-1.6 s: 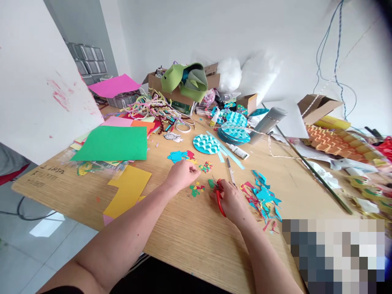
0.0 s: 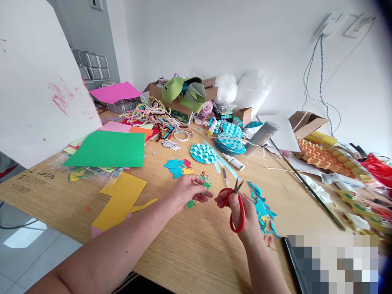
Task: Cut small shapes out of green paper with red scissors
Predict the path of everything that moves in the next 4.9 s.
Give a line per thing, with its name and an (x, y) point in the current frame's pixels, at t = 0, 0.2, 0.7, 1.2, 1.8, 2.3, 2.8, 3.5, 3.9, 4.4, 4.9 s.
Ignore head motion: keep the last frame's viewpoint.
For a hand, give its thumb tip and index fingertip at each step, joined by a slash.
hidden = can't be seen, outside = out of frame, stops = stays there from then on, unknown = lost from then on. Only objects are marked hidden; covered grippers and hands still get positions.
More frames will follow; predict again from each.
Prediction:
red-handled scissors: (235, 202) (224, 210) (220, 211) stops
left hand: (213, 188)/(204, 185) (211, 185)/(204, 183) (213, 190)/(207, 186) (213, 190)/(206, 188) (213, 190)/(206, 188) (213, 190)/(207, 189) stops
right hand: (227, 192)/(219, 199) (209, 201)/(212, 213) (204, 205)/(211, 216) stops

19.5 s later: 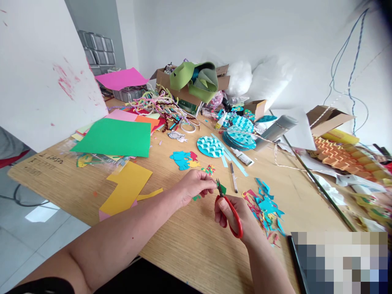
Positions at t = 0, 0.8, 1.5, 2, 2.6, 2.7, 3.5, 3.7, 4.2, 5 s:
red-handled scissors: (228, 207) (228, 208) (228, 208) (228, 208) (228, 208) (228, 208) (228, 208) (229, 208) (240, 201) (253, 196)
small green paper piece: (222, 189) (221, 190) (221, 190) (222, 190) (220, 191) (220, 191) (219, 191) (218, 190) (220, 193) (233, 184)
left hand: (217, 186)/(215, 187) (217, 187)/(215, 187) (218, 187)/(216, 186) (218, 188)/(216, 188) (217, 188)/(215, 187) (218, 188)/(215, 187) (216, 189)/(214, 189) (216, 186)/(213, 187) (220, 190)/(216, 190) (196, 192)/(195, 193)
right hand: (212, 201)/(218, 216) (210, 202)/(218, 216) (210, 202)/(218, 215) (210, 202)/(217, 216) (210, 203)/(218, 217) (210, 203)/(219, 216) (209, 204)/(219, 217) (210, 204)/(220, 217) (221, 191)/(225, 196) (238, 186)/(241, 189)

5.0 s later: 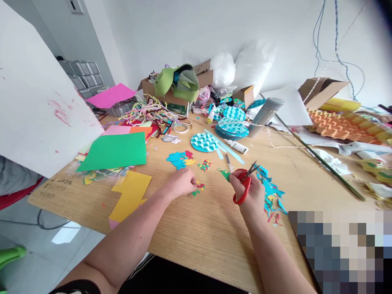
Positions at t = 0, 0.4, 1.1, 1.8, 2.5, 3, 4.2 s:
red-handled scissors: (244, 181) (246, 181) (248, 181) (231, 188) (233, 185) (231, 187) (223, 196)
small green paper piece: (225, 174) (227, 174) (228, 174) (212, 185) (213, 184) (211, 180) (206, 169)
left hand: (195, 188)/(194, 189) (197, 186)/(197, 187) (194, 182)/(198, 182) (212, 173)/(211, 171) (216, 194)/(216, 180) (215, 182)/(209, 180) (210, 172)/(205, 171)
right hand: (229, 175)/(233, 178) (231, 175)/(235, 178) (232, 174)/(235, 178) (215, 186)/(219, 187) (215, 182)/(220, 183) (211, 185)/(218, 186) (207, 189)/(213, 205)

